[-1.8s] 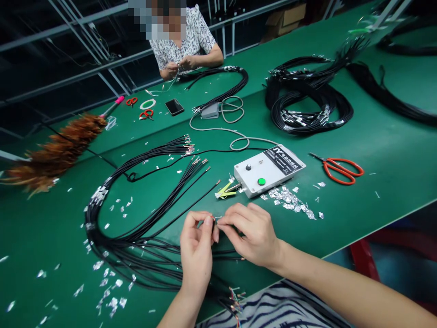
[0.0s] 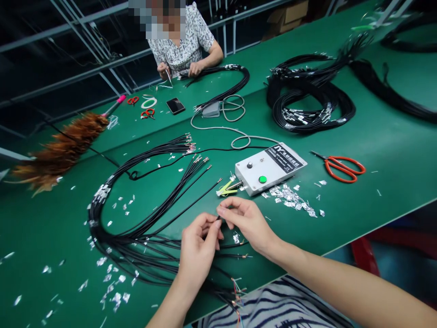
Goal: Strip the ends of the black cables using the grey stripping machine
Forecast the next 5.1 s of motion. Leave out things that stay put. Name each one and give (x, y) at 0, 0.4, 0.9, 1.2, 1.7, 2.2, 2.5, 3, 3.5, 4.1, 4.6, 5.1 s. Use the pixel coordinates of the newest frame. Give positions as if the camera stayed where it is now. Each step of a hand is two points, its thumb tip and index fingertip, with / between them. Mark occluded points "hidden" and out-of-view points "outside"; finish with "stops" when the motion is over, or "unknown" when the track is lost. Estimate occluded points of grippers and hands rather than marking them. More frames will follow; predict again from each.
black cable: (213, 224) (211, 222) (215, 221) (216, 217) (212, 214) (205, 202) (208, 199) (208, 198) (208, 198) (209, 199) (204, 202) hidden
left hand: (222, 219)/(222, 228) (218, 218)/(218, 227) (230, 217)/(232, 209) (224, 210)/(222, 213) (221, 210)/(220, 216) (213, 198)/(212, 203) (214, 195)/(213, 200) (214, 193)/(215, 199) (214, 194)/(214, 198) (214, 193)/(214, 198) (209, 196)/(209, 202) (220, 220)/(224, 227)
right hand: (215, 210)/(219, 213) (215, 214)/(216, 213) (222, 218)/(223, 219) (223, 214)/(226, 220) (224, 214)/(224, 210) (230, 187)/(229, 186) (229, 183)/(233, 189) (229, 185)/(232, 189) (229, 185)/(232, 189) (253, 177)/(249, 173) (272, 188)/(270, 195) (252, 212)/(241, 215)

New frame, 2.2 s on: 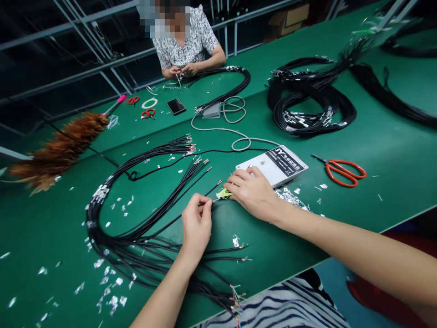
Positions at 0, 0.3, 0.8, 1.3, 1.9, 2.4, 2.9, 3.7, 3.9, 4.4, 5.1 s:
left hand: (212, 200)/(211, 205) (213, 196)/(213, 202) (214, 195)/(214, 201) (214, 195)/(213, 200) (214, 195)/(214, 200) (209, 198)/(208, 203) (219, 222)/(223, 230) (218, 218)/(223, 222) (218, 221)/(222, 224) (219, 223)/(222, 229) (217, 224)/(215, 219)
right hand: (230, 189)/(228, 188) (229, 185)/(233, 191) (229, 187)/(232, 190) (229, 187)/(232, 191) (254, 179)/(249, 176) (273, 191)/(270, 198) (252, 216)/(241, 218) (238, 219)/(221, 203) (236, 224)/(222, 207) (217, 216)/(219, 218) (215, 217)/(215, 220)

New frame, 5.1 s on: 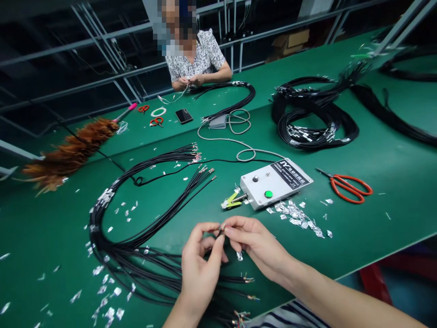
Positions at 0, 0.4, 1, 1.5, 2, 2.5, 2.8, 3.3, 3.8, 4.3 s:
black cable: (215, 237) (219, 232) (215, 231) (216, 230) (211, 216) (212, 209) (213, 209) (214, 209) (213, 208) (220, 233)
left hand: (223, 235)/(221, 230) (230, 227)/(228, 231) (224, 224)/(219, 232) (225, 222)/(219, 231) (221, 210)/(214, 217) (221, 204)/(215, 210) (222, 202)/(217, 209) (222, 202)/(217, 208) (220, 203)/(214, 210) (232, 232)/(220, 223)
right hand: (223, 228)/(221, 231) (225, 232)/(227, 237) (229, 233)/(230, 227) (234, 226)/(233, 223) (234, 204)/(234, 199) (234, 196)/(237, 202) (235, 196)/(237, 202) (241, 199)/(238, 194) (279, 205)/(273, 210) (236, 229)/(230, 225)

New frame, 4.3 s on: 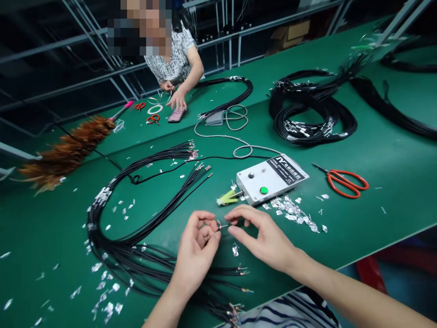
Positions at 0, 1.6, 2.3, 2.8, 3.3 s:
black cable: hidden hidden (211, 211) (216, 231) (213, 231)
left hand: (225, 228)/(214, 219) (212, 232)/(215, 243) (211, 213)/(215, 212) (220, 231)/(228, 234) (218, 229)/(224, 242)
right hand: (230, 226)/(224, 221) (240, 214)/(237, 222) (240, 217)/(234, 218) (239, 231)/(227, 216) (233, 235)/(223, 220)

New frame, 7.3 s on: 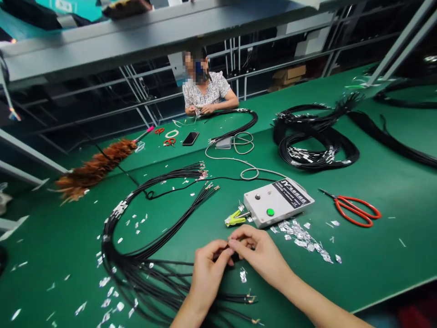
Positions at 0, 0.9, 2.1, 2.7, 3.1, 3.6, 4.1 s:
black cable: (223, 249) (221, 242) (220, 223) (220, 224) (220, 224) (215, 232) hidden
left hand: (235, 245)/(236, 255) (226, 233)/(225, 243) (226, 218)/(223, 225) (226, 219)/(224, 225) (227, 219)/(224, 225) (223, 225)/(218, 233) (226, 284)/(235, 279)
right hand: (227, 242)/(228, 243) (234, 237)/(232, 247) (238, 214)/(240, 218) (241, 213)/(240, 213) (286, 224)/(279, 228) (284, 228)/(276, 228) (275, 261)/(266, 261)

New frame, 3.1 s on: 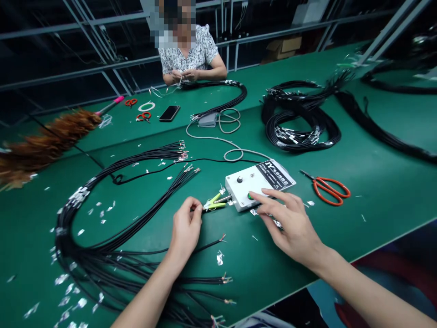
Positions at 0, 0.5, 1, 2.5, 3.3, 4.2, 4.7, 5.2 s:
black cable: (197, 210) (190, 220) hidden hidden hidden hidden hidden hidden
black cable: hidden hidden hidden (205, 280) (203, 259) (197, 254) (206, 240) (199, 231)
left hand: (205, 205)/(202, 211) (200, 212)/(194, 220) (200, 272)/(210, 266) (208, 281)/(218, 267) (207, 260)/(212, 269) (209, 249)/(204, 255) (215, 237)/(217, 236) (205, 229)/(208, 233)
right hand: (266, 210)/(259, 213) (263, 213)/(255, 215) (251, 247)/(242, 247) (219, 273)/(213, 273) (213, 255)/(213, 251) (203, 243)/(204, 245) (207, 237)/(212, 240) (221, 221)/(217, 220)

